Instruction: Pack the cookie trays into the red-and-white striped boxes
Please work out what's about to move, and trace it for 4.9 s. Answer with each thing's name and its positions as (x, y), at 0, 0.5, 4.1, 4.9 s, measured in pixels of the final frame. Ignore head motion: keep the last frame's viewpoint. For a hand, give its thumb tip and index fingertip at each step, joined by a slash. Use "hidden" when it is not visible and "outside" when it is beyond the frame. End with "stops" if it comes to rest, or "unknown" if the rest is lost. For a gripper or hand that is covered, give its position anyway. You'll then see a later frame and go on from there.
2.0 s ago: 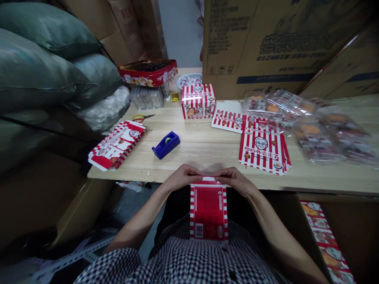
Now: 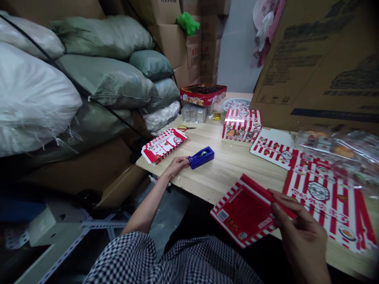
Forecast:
red-and-white striped box: (249, 211) (239, 190) hidden hidden
red-and-white striped box: (164, 144) (164, 144) (242, 217) (254, 227)
left hand: (192, 161)/(189, 164) (208, 174)/(211, 173) (248, 220)/(239, 195) (257, 227)/(251, 204)
right hand: (274, 206)/(275, 200) (251, 202)/(249, 197) (261, 208)/(258, 193) (258, 213)/(269, 205)

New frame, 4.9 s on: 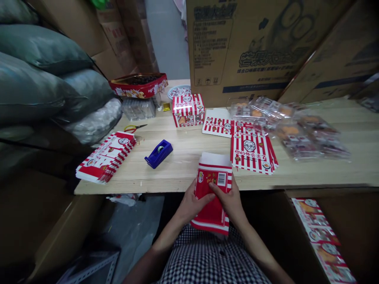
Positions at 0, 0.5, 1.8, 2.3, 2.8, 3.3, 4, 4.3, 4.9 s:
red-and-white striped box: (213, 195) (213, 198) (209, 197) (206, 195) (203, 201) (200, 207) (199, 207) (203, 203) (204, 210)
left hand: (214, 194)/(208, 178) (213, 194)/(209, 180) (196, 183)/(188, 163) (201, 184)/(199, 170) (190, 180)/(186, 164) (185, 182)/(187, 176) (185, 172)/(187, 177) (188, 169)/(187, 173) (189, 180)/(192, 175)
right hand: (212, 183)/(219, 172) (216, 181)/(218, 174) (214, 190)/(217, 180) (220, 183)/(229, 164) (214, 185)/(223, 167) (216, 184)/(214, 175) (210, 178)/(207, 170) (210, 175)/(208, 168) (213, 179)/(214, 170)

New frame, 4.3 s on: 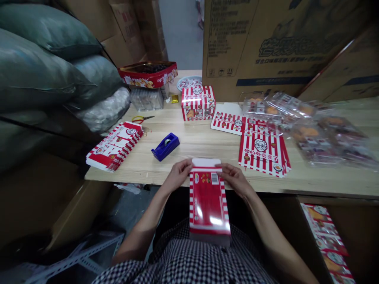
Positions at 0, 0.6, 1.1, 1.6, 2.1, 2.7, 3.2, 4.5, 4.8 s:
red-and-white striped box: (208, 200) (209, 206) (208, 209) (209, 210) (212, 211) (212, 215) (213, 206) (205, 202) (205, 196)
left hand: (195, 164)/(194, 168) (195, 176)/(199, 171) (198, 178)/(203, 174) (204, 177)/(208, 174) (207, 178)/(208, 179) (204, 194)/(213, 183) (202, 199)/(217, 195) (200, 186)/(204, 184) (196, 175)/(200, 167)
right hand: (218, 172)/(216, 165) (220, 176)/(222, 168) (218, 180)/(213, 174) (217, 178)/(211, 175) (218, 178)/(216, 179) (223, 187)/(217, 182) (226, 193)/(220, 186) (220, 191)/(211, 185) (221, 177)/(214, 172)

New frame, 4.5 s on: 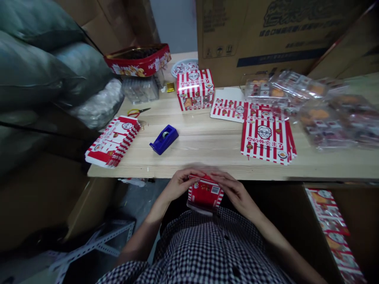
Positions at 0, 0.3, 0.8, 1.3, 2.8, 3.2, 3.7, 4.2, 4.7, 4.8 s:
red-and-white striped box: (205, 195) (204, 190) (204, 201) (204, 199) (208, 162) (200, 156) (205, 161) (210, 163) (203, 155) (203, 154)
left hand: (200, 180)/(204, 177) (195, 169)/(199, 161) (195, 176)/(198, 171) (194, 174)/(197, 170) (152, 151)/(155, 152) (200, 157)/(200, 163) (202, 152)/(193, 152) (204, 151)/(204, 149) (194, 145)/(191, 138) (192, 149)/(190, 140)
right hand: (221, 184)/(212, 178) (221, 170)/(214, 165) (220, 174)/(216, 172) (218, 177)/(213, 173) (224, 166)/(221, 159) (213, 171)/(204, 165) (220, 166)/(216, 161) (234, 154)/(232, 145) (285, 109)/(291, 107) (299, 103)/(307, 103)

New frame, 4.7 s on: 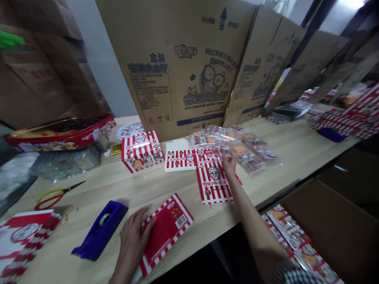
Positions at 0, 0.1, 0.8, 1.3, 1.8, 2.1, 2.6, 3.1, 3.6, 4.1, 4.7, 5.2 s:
red-and-white striped box: (164, 232) (164, 230) (155, 242) (158, 253) (158, 253) (153, 248) (156, 267) (162, 270) (163, 267) (163, 266) (162, 268) (161, 272)
clear wrapped cookie tray: (222, 133) (222, 133) (201, 179) (184, 177) (172, 193) outside outside outside outside outside outside (125, 278)
left hand: (152, 220)/(148, 209) (150, 226)/(146, 213) (176, 235)/(164, 211) (175, 191)/(177, 187) (156, 205)/(156, 195) outside outside outside outside outside outside outside/(106, 272)
right hand: (221, 155)/(224, 151) (227, 148)/(231, 147) (210, 194)/(222, 179) (206, 196)/(209, 178) (195, 195)/(198, 178) (170, 262)/(146, 224) (176, 275)/(141, 246) (177, 282)/(146, 251) (175, 282)/(147, 253) outside/(147, 251) outside/(146, 248) outside/(145, 251)

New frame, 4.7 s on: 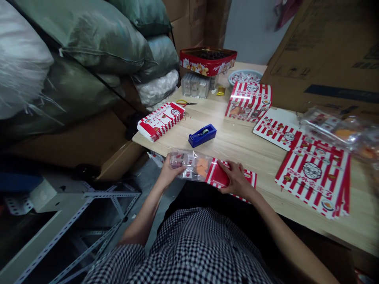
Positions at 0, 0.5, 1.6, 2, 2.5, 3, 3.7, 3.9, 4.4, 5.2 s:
red-and-white striped box: (231, 177) (230, 179) (271, 169) (277, 169) (273, 169) (274, 168) (238, 209) stops
clear wrapped cookie tray: (189, 165) (202, 164) (261, 163) (266, 163) (263, 162) (262, 160) hidden hidden hidden hidden
left hand: (188, 167)/(180, 156) (206, 170)/(198, 153) (255, 168)/(256, 161) (251, 157)/(258, 154) (246, 153)/(253, 146) (247, 154)/(253, 151) (229, 180)/(231, 174) (228, 178)/(231, 178) (230, 181)/(234, 179) (233, 180)/(237, 179)
right hand: (221, 189)/(219, 162) (221, 190)/(219, 163) (262, 175)/(293, 166) (285, 169)/(280, 169) (279, 168)/(279, 168) (293, 166)/(284, 162) (252, 192)/(251, 185) (251, 192)/(250, 188) (251, 190)/(246, 184) (247, 186)/(242, 180)

